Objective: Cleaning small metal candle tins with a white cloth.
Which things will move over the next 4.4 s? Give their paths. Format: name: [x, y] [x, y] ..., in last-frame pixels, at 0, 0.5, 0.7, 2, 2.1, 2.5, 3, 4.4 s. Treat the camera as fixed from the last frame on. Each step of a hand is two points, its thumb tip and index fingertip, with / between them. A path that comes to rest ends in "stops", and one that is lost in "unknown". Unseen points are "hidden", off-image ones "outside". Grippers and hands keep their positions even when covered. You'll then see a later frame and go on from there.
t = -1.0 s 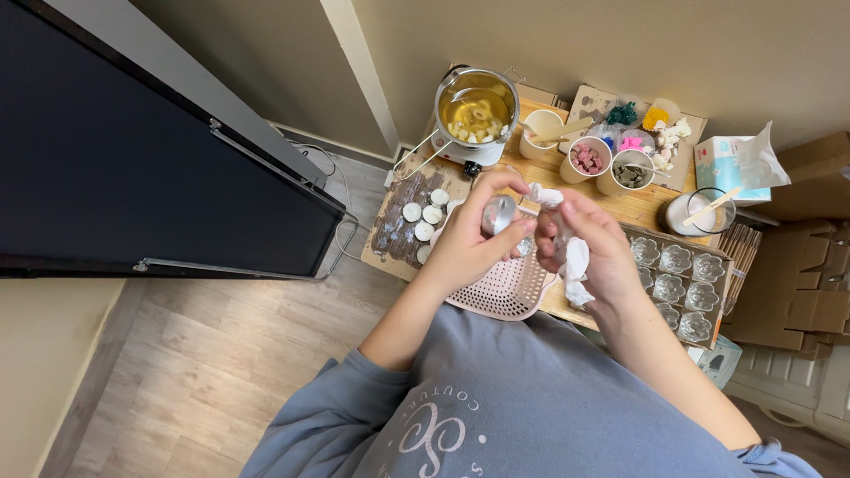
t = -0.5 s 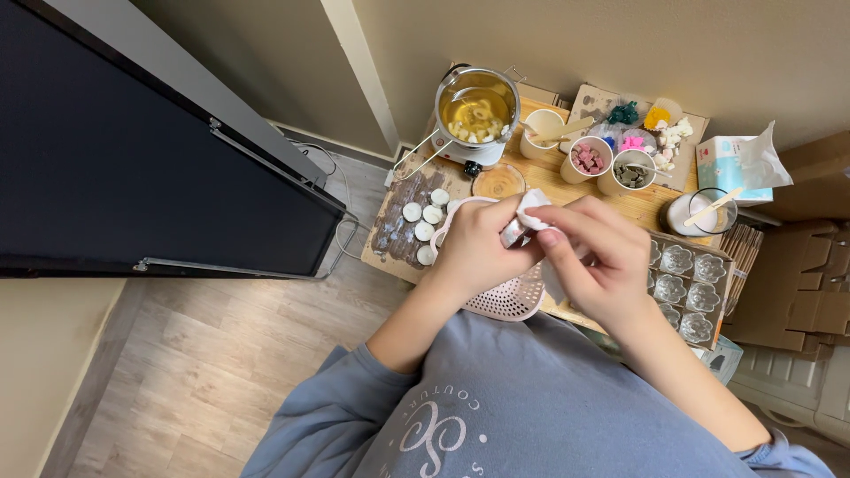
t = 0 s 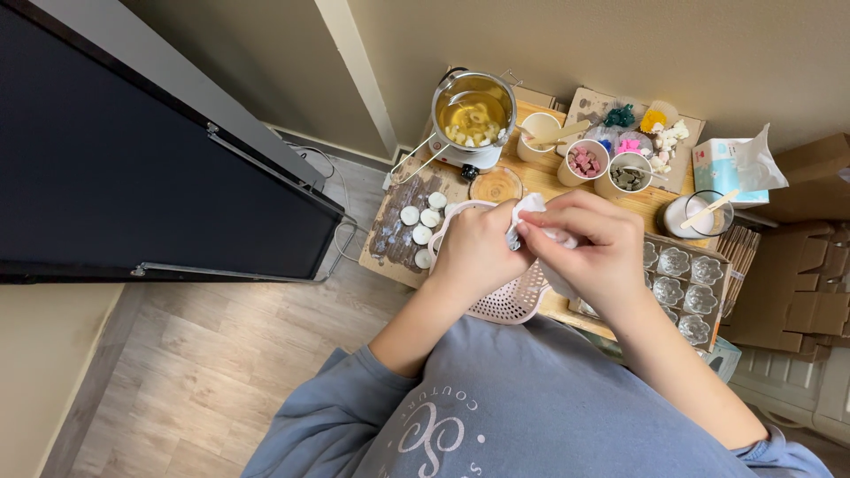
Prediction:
white cloth: [537, 220] [535, 216] [557, 193] [534, 281] [542, 279] [537, 280] hidden [539, 208]
small metal candle tin: [515, 235] [519, 233] [523, 229] [514, 242] [513, 243] [478, 207] [500, 218] [509, 228]
left hand: [534, 234]/[524, 219] [545, 235]/[530, 206] [548, 240]/[532, 224] [516, 191]/[513, 211] [512, 192]/[516, 205] [458, 172]/[491, 204] [485, 183]/[517, 206] [492, 189]/[523, 212]
right hand: [525, 230]/[528, 216] [534, 233]/[534, 220] [558, 210]/[558, 198] [515, 244]/[503, 227] [517, 238]/[506, 232] [513, 238]/[502, 250] [507, 226]/[508, 202] [551, 212]/[547, 190]

